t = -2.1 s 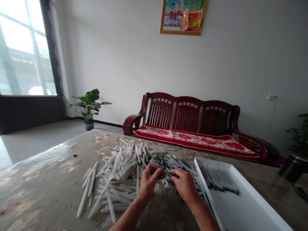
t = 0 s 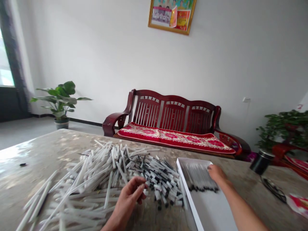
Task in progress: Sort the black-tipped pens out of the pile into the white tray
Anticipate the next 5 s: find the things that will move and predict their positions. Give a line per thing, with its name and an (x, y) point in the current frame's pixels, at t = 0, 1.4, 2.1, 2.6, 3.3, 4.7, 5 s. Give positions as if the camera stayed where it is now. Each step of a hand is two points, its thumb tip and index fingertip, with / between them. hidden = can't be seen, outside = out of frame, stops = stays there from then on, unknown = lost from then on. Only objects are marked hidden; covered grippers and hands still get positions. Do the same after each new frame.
translucent white pen: hidden hidden (124, 175) (124, 177) (123, 175) (132, 179) (133, 179)
thin black pen refill: hidden hidden hidden (153, 165) (150, 179) hidden hidden
left hand: (148, 184)/(147, 183) (145, 195)/(151, 185) (132, 173)/(134, 178) (130, 173)/(129, 177) (127, 172)/(128, 174) (137, 176)/(135, 179) (139, 176)/(136, 180)
right hand: (210, 170)/(208, 171) (161, 189)/(161, 191) (151, 179)/(151, 176) (150, 175)/(151, 174) (156, 183)/(153, 184) (156, 185)/(151, 184) (149, 182)/(151, 181)

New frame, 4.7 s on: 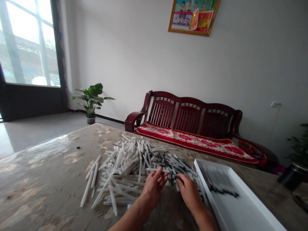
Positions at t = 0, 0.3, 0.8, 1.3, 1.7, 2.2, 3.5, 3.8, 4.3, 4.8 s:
translucent white pen: (157, 170) (158, 171) (160, 172) (166, 174) (166, 175) (166, 176) (166, 177) (166, 176) (162, 172) (167, 174)
left hand: (161, 168)/(160, 171) (163, 169)/(161, 171) (163, 170)/(162, 171) (166, 170)/(163, 173) (167, 172)/(164, 174) (169, 172)/(166, 174) (168, 172)/(166, 175) (169, 172)/(166, 175) (164, 168)/(164, 173) (166, 175)/(169, 180)
right hand: (178, 179)/(173, 177) (173, 175)/(173, 175) (174, 175)/(173, 175) (174, 177)/(173, 176) (176, 177)/(173, 181) (177, 175)/(175, 184) (175, 176)/(174, 184) (173, 176)/(173, 185) (191, 175)/(187, 171) (192, 181)/(186, 175)

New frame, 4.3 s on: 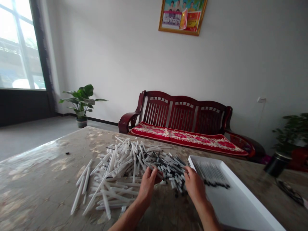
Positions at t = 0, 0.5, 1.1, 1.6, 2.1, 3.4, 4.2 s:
translucent white pen: (156, 171) (161, 173) (167, 174) (167, 177) (167, 177) hidden (224, 171)
left hand: (158, 167)/(158, 172) (160, 174)/(164, 178) (162, 179)/(165, 177) (162, 179)/(164, 178) (160, 180)/(164, 177) (164, 181)/(165, 175) (160, 175)/(162, 174)
right hand: (185, 172)/(181, 168) (186, 177)/(180, 172) (176, 168)/(176, 168) (171, 171)/(174, 173) (172, 170)/(175, 173) unknown

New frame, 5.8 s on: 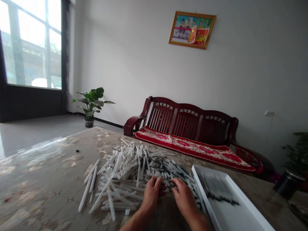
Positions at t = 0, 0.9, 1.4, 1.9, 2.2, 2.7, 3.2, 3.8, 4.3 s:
translucent white pen: hidden (152, 174) (152, 173) (150, 173) (152, 174) (153, 175) (163, 183) (157, 179) (158, 179)
left hand: (163, 175)/(162, 180) (161, 174)/(158, 177) (159, 173)/(156, 176) (157, 172)/(153, 173) (158, 173)/(155, 174) (158, 174)/(156, 175) (172, 184)/(168, 186) (163, 177)/(160, 179) (163, 177)/(161, 179)
right hand: (177, 187)/(170, 181) (184, 183)/(181, 180) (185, 185)/(182, 184) (186, 182)/(183, 180) (177, 186)/(173, 185) (178, 185)/(176, 184) (170, 191)/(172, 174) (174, 191)/(169, 191) (174, 184)/(172, 183)

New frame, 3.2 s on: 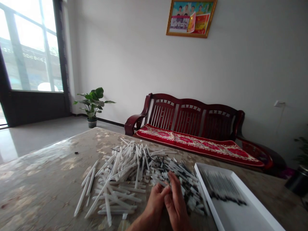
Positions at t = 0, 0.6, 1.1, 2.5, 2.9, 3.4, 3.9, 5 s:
translucent white pen: (163, 184) (157, 179) (158, 179) (159, 179) stops
left hand: (172, 185)/(168, 187) (162, 177)/(160, 180) (163, 177)/(161, 179) (167, 179)/(163, 180) (167, 179)/(163, 180) (168, 180)/(165, 182) stops
right hand: (169, 193)/(172, 174) (175, 191)/(170, 191) (175, 185)/(173, 183) (173, 185)/(172, 183) (174, 184)/(171, 184) (173, 183)/(171, 187) (174, 182)/(172, 191) (175, 180)/(173, 193)

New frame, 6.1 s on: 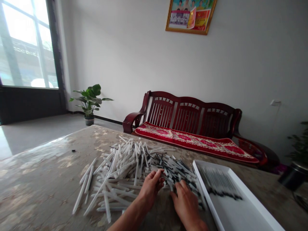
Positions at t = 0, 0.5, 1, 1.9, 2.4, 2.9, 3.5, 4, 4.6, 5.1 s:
translucent white pen: (158, 172) (155, 173) (157, 174) (165, 177) (178, 175) (231, 184) (231, 176) hidden hidden hidden
clear pen cap with black tip: hidden (176, 183) (175, 181) (176, 180) (187, 174) (233, 198) hidden hidden hidden hidden
left hand: (162, 170)/(162, 171) (160, 171)/(158, 172) (161, 172)/(160, 174) (161, 172)/(160, 173) (168, 181)/(163, 175) (167, 183)/(165, 180) (167, 183)/(164, 180) (166, 181)/(163, 180) (164, 182)/(163, 179) (164, 187)/(170, 181)
right hand: (174, 190)/(174, 191) (177, 183)/(175, 183) (177, 184)/(173, 179) (176, 178)/(175, 177) (185, 172)/(184, 173) (225, 171)/(223, 176) (237, 179)/(231, 178) (209, 166)/(206, 166) (186, 174)/(185, 174) (177, 192)/(176, 192)

